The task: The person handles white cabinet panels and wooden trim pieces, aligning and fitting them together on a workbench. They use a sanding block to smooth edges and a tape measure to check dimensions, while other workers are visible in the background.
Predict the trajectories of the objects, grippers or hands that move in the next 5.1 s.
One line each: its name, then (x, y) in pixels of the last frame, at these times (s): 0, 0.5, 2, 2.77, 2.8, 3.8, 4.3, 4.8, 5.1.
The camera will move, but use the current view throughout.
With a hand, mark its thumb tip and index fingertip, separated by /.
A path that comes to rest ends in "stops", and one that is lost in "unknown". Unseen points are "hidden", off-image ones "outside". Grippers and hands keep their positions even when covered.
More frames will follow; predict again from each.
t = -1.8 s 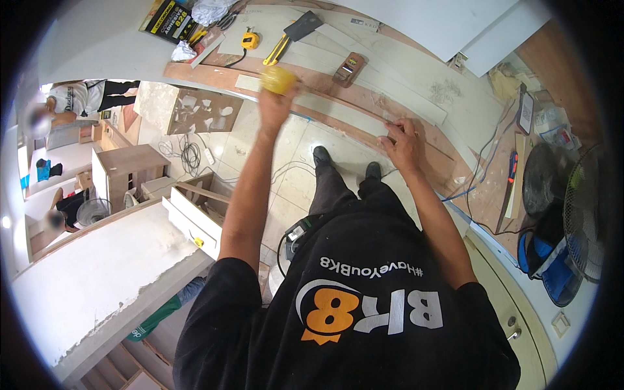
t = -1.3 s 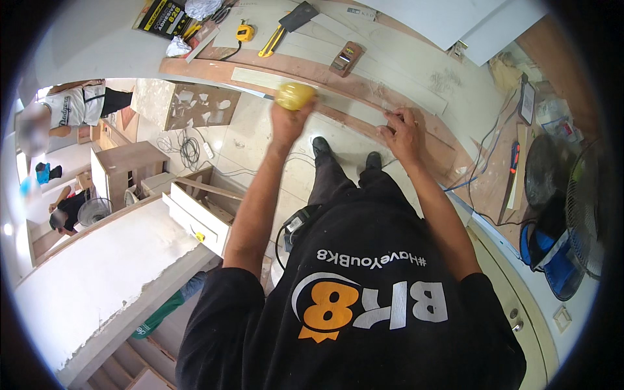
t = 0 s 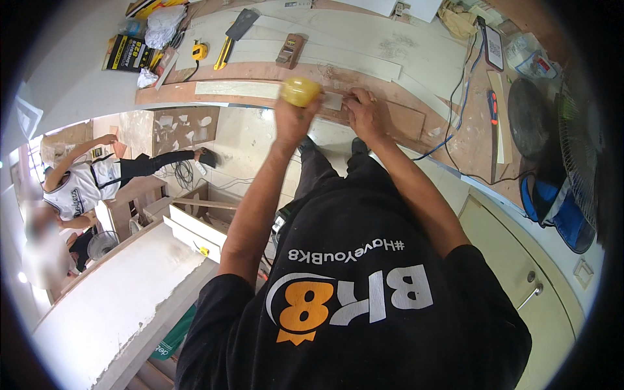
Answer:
plastic bottle of yellow glue: (300, 93) (325, 90) (323, 96) (295, 95) (303, 95) (222, 91) (247, 93) (276, 99) (244, 94)
left hand: (315, 96)/(312, 90) (337, 99)/(329, 89) (339, 103)/(334, 95) (313, 103)/(308, 95) (317, 101)/(311, 93) (238, 90)/(232, 86) (266, 98)/(260, 91) (293, 104)/(289, 98) (269, 93)/(266, 89)
right hand: (349, 112)/(344, 103) (351, 122)/(345, 112) (350, 122)/(356, 115) (352, 126)/(356, 120) (352, 124)/(356, 118) (357, 123)/(360, 116) (356, 122)/(360, 117) (355, 123)/(358, 114) (354, 123)/(357, 111)

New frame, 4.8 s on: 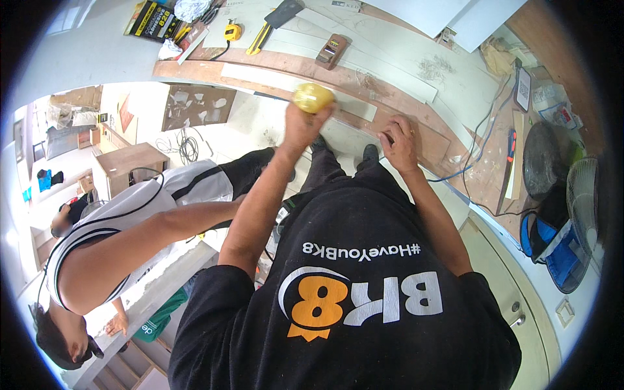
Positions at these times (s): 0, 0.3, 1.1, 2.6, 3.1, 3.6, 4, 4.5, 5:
plastic bottle of yellow glue: (312, 98) (280, 87) (313, 91) (307, 86) (253, 76) (228, 84) (292, 86) (321, 87) (335, 96)
left hand: (329, 107)/(325, 100) (306, 92)/(304, 86) (327, 97)/(321, 87) (312, 94)/(301, 76) (271, 78)/(268, 74) (214, 87)/(226, 83) (313, 92)/(309, 88) (345, 99)/(340, 91) (347, 100)/(344, 94)
right hand: (382, 135)/(387, 127) (381, 135)/(387, 125) (381, 135)/(386, 126) (386, 136)/(392, 132) (385, 137)/(391, 130) (372, 126)/(381, 99) (378, 127)/(381, 105) (391, 122)/(386, 101) (399, 124)/(397, 106)

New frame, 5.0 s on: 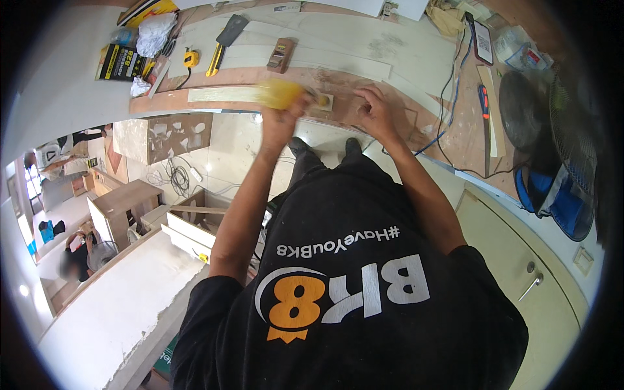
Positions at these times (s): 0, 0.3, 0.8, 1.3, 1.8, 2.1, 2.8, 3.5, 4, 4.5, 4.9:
plastic bottle of yellow glue: (286, 96) (199, 107) (198, 163) (199, 152) (190, 156) (188, 142) (188, 132) (196, 137) (196, 158) (197, 156) (197, 132)
short cream laminate strip: (253, 94) (253, 94) (253, 94) (253, 94) (261, 95) (262, 94) (261, 107) (297, 46) (338, 16) (337, 23) (337, 23)
left hand: (298, 96)/(295, 91) (183, 114)/(194, 106) (185, 166)/(194, 161) (187, 155)/(198, 149) (180, 157)/(188, 151) (176, 142)/(187, 138) (176, 132)/(187, 128) (183, 137)/(194, 133) (184, 160)/(195, 154) (183, 156)/(196, 150) (183, 132)/(198, 126)
right hand: (362, 108)/(355, 92) (337, 108)/(333, 86) (334, 110)/(327, 80) (303, 110)/(296, 75) (251, 109)/(246, 79) (259, 111)/(251, 83) (267, 115)/(257, 97) (320, 67)/(309, 36) (347, 23)/(335, 3) (355, 25)/(351, 5) (423, 104)/(429, 88)

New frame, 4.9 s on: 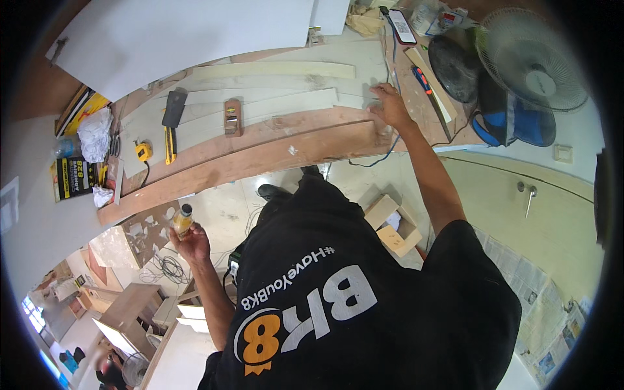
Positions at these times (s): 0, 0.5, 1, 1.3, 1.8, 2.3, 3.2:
plastic bottle of yellow glue: (182, 222) (187, 219) (195, 215) (193, 215) (192, 232) (199, 292) (187, 282)
long off-white laminate strip: (273, 88) (252, 90) (259, 89) (271, 70) (175, 74) (174, 184) (178, 180)
left hand: (169, 228)/(180, 217) (172, 224)/(183, 214) (181, 219)/(192, 211) (180, 219)/(190, 210) (180, 238)/(189, 228) (198, 301)/(195, 292) (184, 292)/(183, 283)
right hand: (373, 108)/(372, 91) (361, 111)/(363, 98) (368, 90)/(366, 79) (391, 72)/(374, 46) outside (241, 87)/(230, 87) (276, 156)/(258, 138)

